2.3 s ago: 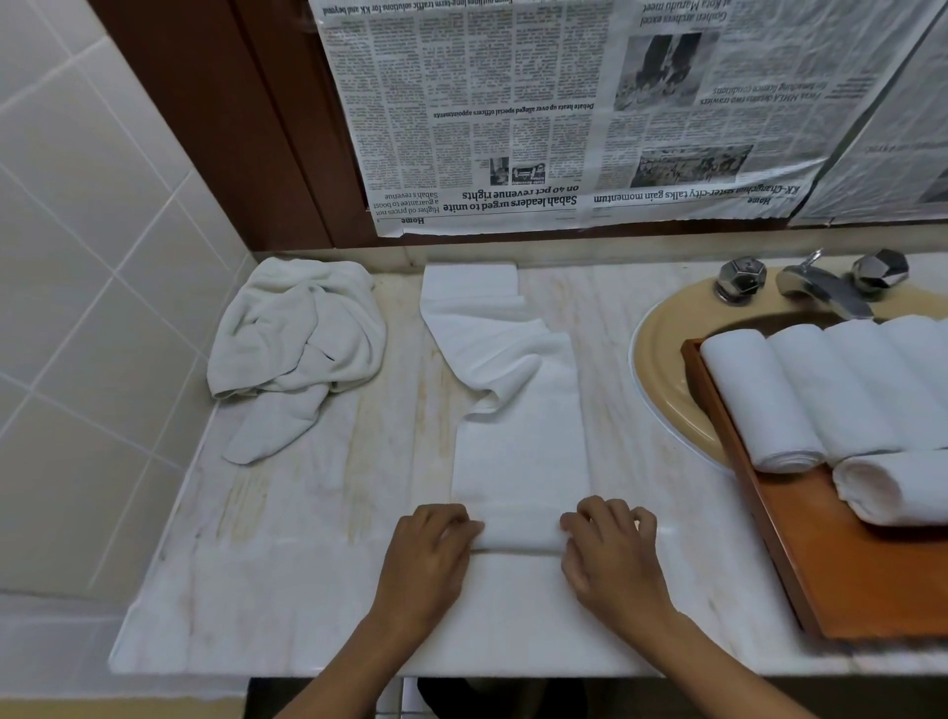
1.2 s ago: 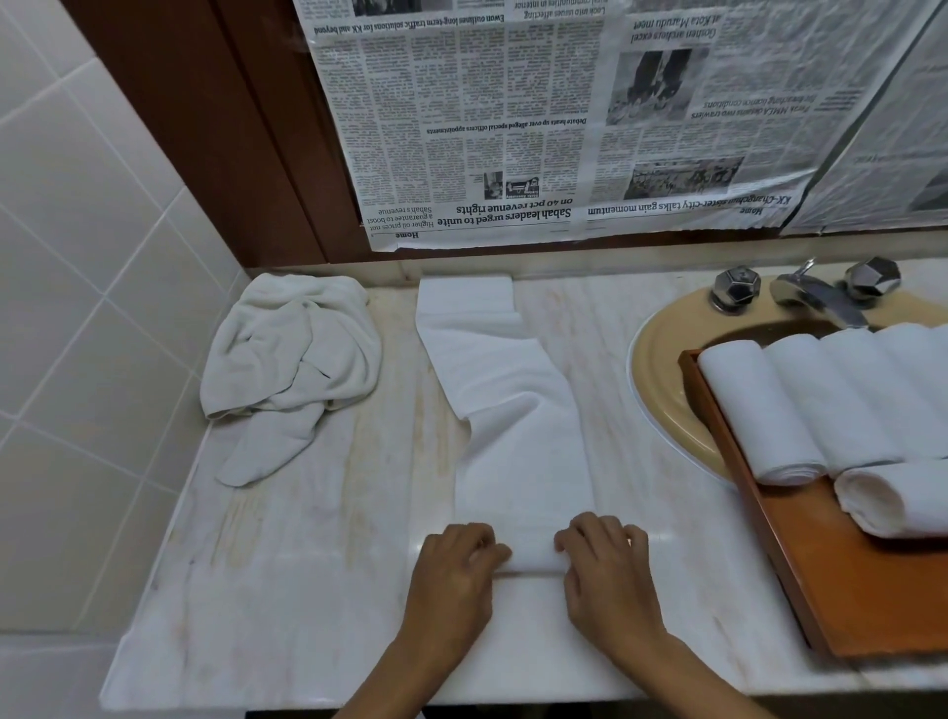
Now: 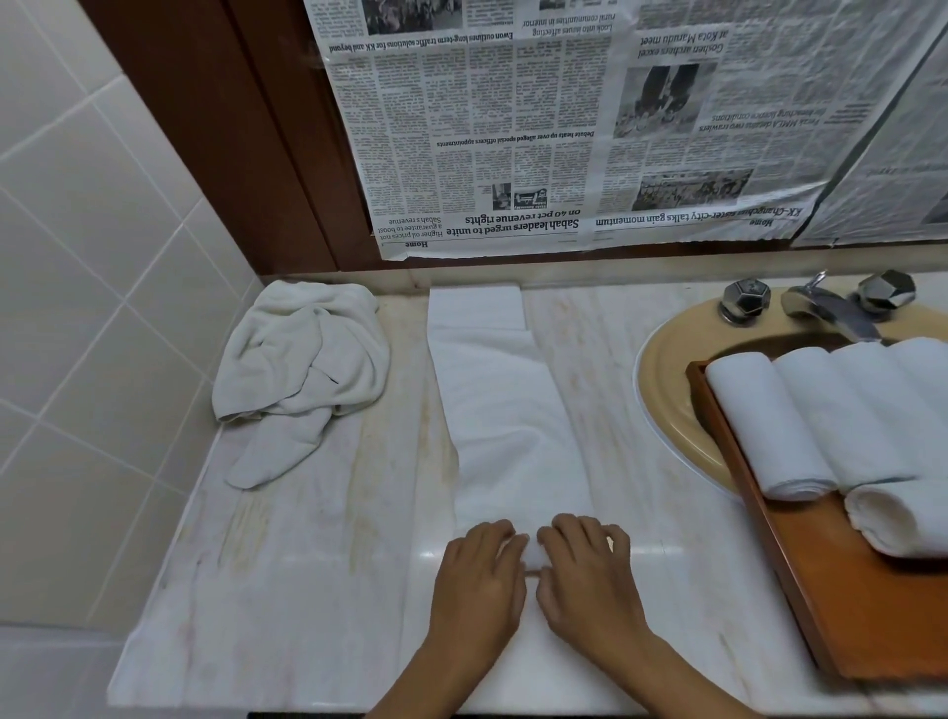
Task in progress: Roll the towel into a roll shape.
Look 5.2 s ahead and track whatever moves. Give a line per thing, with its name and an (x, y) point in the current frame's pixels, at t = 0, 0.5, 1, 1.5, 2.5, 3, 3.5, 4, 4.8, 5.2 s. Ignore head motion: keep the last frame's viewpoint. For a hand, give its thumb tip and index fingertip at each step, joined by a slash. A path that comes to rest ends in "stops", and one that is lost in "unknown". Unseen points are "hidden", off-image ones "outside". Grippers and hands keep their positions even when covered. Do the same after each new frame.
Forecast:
white hand towel: (510, 437) (505, 443) (502, 452) (502, 450) (503, 450) (503, 468) (503, 464) (504, 506) (509, 509) (509, 522)
left hand: (517, 598)/(524, 557) (512, 556)/(514, 520) (502, 588)/(509, 572) (506, 558)/(502, 522) (499, 570)/(497, 511) (497, 570)/(507, 529) (487, 570)/(495, 509) (495, 553)/(495, 512) (497, 577)/(495, 516) (494, 544)/(490, 543)
right hand: (552, 588)/(542, 557) (539, 560)/(527, 528) (543, 594)/(527, 573) (530, 589)/(522, 532) (544, 579)/(530, 517) (525, 544)/(527, 505) (551, 568)/(529, 511) (510, 565)/(507, 533) (513, 564)/(510, 516) (527, 562)/(524, 542)

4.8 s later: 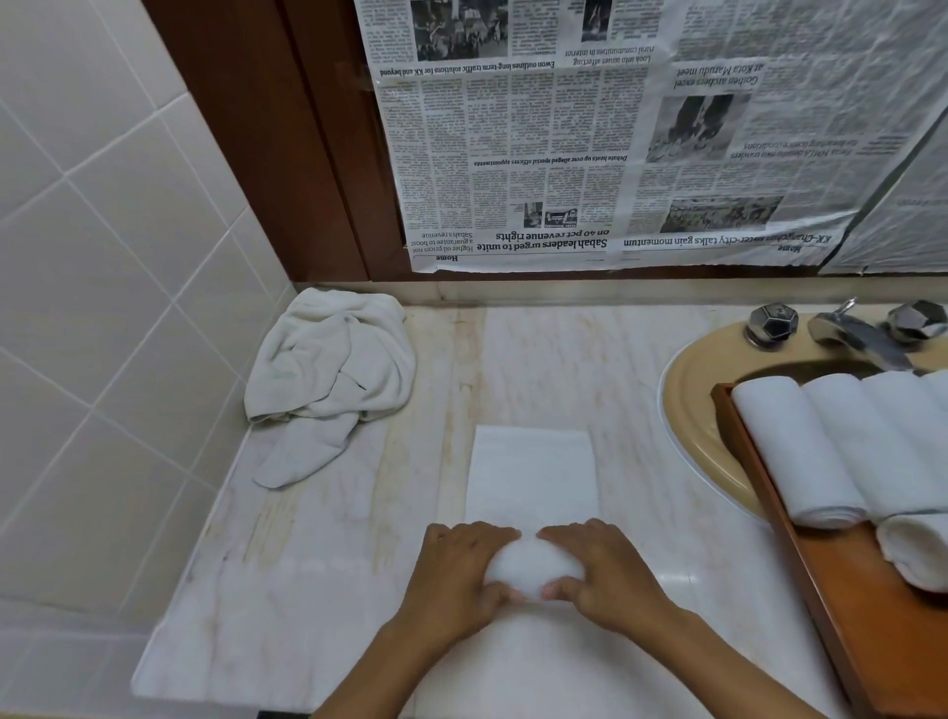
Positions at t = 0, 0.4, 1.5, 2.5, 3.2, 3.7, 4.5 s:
white hand towel: (533, 522) (532, 534) (530, 528) (561, 562) outside outside outside
left hand: (520, 589)/(519, 527) (518, 555)/(514, 554) (520, 521)/(511, 508) (540, 499)/(547, 507) (849, 504)/(822, 454) (863, 498)/(836, 448) (835, 527)/(800, 462)
right hand: (537, 577)/(534, 529) (549, 576)/(548, 556) (550, 548)/(541, 516) (546, 594)/(569, 545) outside outside outside

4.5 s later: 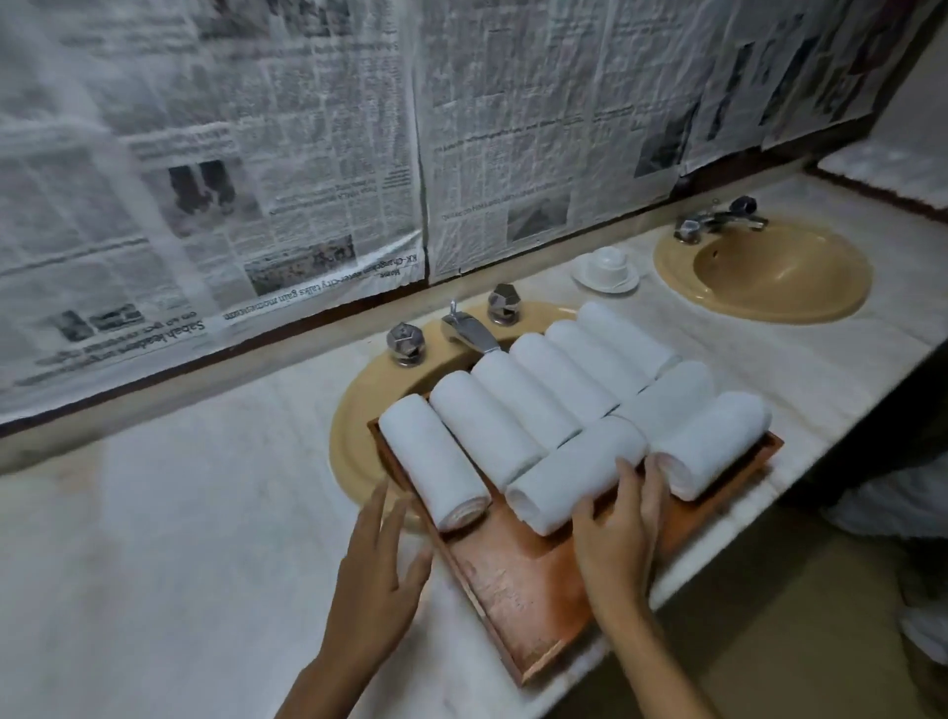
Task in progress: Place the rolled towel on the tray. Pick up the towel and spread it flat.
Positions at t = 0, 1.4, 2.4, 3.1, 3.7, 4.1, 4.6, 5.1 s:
left hand: (429, 545)/(408, 486) outside unknown
right hand: (583, 496)/(614, 460) (131, 631)/(168, 553) outside (31, 624)/outside outside (107, 497)/(78, 485) (324, 643)/(337, 641) (381, 627)/(365, 621)

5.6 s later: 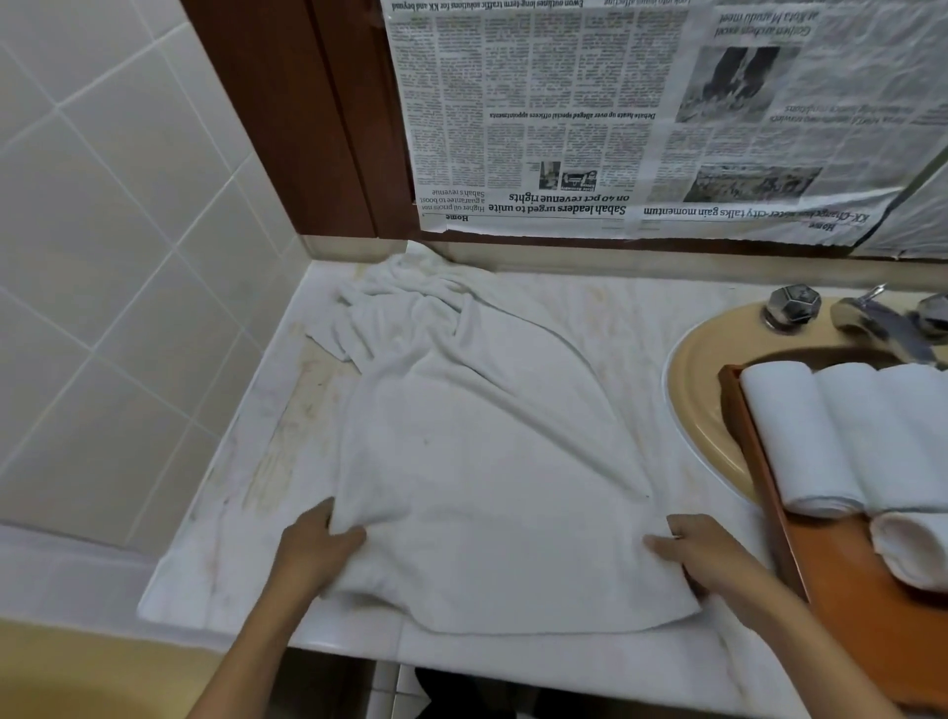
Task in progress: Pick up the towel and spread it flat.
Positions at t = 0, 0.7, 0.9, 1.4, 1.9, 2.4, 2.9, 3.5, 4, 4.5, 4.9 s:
off-white towel: (486, 463) (480, 486) (486, 495) (492, 503) (486, 509) (481, 500) (492, 451) (497, 423) (496, 414) (499, 420) (486, 471)
left hand: (363, 525)/(349, 501) (343, 527)/(283, 512) (316, 581)/(279, 552) (344, 487)/(329, 502) (356, 458)/(322, 465) (327, 468)/(313, 480) (330, 420)/(312, 403) (411, 385)/(400, 364) (420, 346)/(406, 327) (410, 389)/(394, 372) (377, 468)/(361, 440)
right hand: (647, 546)/(659, 560) (646, 525)/(684, 527) (689, 548)/(712, 556) (663, 498)/(681, 518) (642, 487)/(669, 492) (658, 502)/(679, 507) (662, 416)/(676, 418) (587, 343)/(607, 321) (573, 352)/(591, 324) (598, 390)/(626, 369) (607, 465)/(635, 440)

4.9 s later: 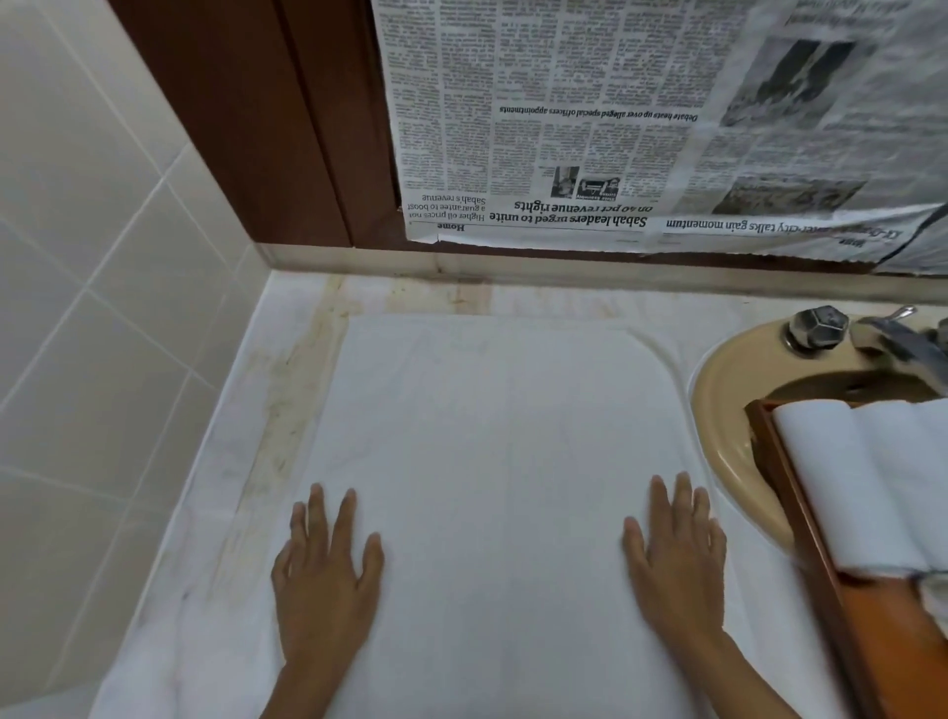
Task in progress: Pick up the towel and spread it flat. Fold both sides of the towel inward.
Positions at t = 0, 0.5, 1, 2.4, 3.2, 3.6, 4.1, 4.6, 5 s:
off-white towel: (501, 534) (524, 551) (505, 544) (434, 530) (397, 493) (404, 441) (419, 406) (416, 413) (419, 414)
left hand: (372, 541)/(349, 500) (379, 546)/(356, 515) (724, 561)/(707, 543) (370, 481)/(389, 505) (288, 500)/(290, 497) (317, 421)/(314, 426) (346, 378)/(348, 396) (331, 374)/(318, 385) (375, 381)/(365, 356)
right hand: (636, 521)/(661, 485) (652, 502)/(661, 482) (676, 364)/(687, 367) (471, 298)/(467, 312) (391, 375)/(386, 372) (370, 335)/(379, 320) (387, 311)/(395, 308) stops

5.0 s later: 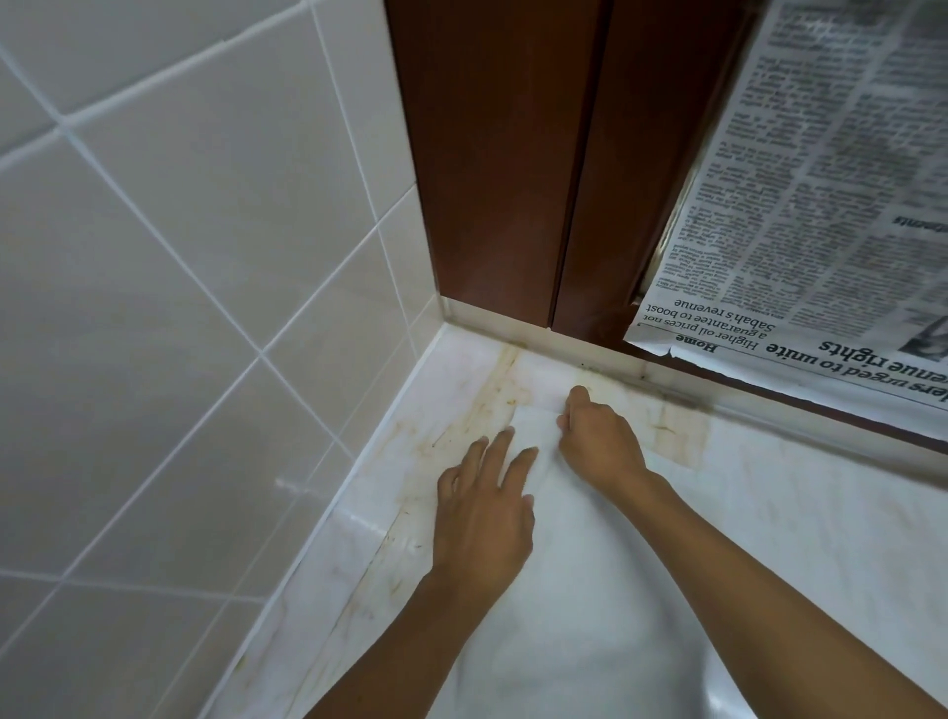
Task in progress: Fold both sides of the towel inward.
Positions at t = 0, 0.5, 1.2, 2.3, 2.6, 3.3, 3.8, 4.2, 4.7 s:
off-white towel: (578, 578) (559, 591) (571, 593) (571, 682) outside outside outside outside outside
left hand: (533, 512)/(526, 469) (535, 474)/(532, 426) (533, 494)/(525, 431) (494, 541)/(473, 504) outside/(399, 718) outside/(374, 715) (440, 612)/(437, 638) (438, 628)/(409, 614) outside/(379, 718)
right hand: (571, 416)/(575, 416) (542, 463)/(541, 424) (653, 491)/(685, 451) (594, 656)/(621, 584) (595, 654)/(621, 580) (592, 666)/(619, 583) (496, 567)/(525, 511) (460, 512)/(493, 453) (490, 503)/(516, 459)

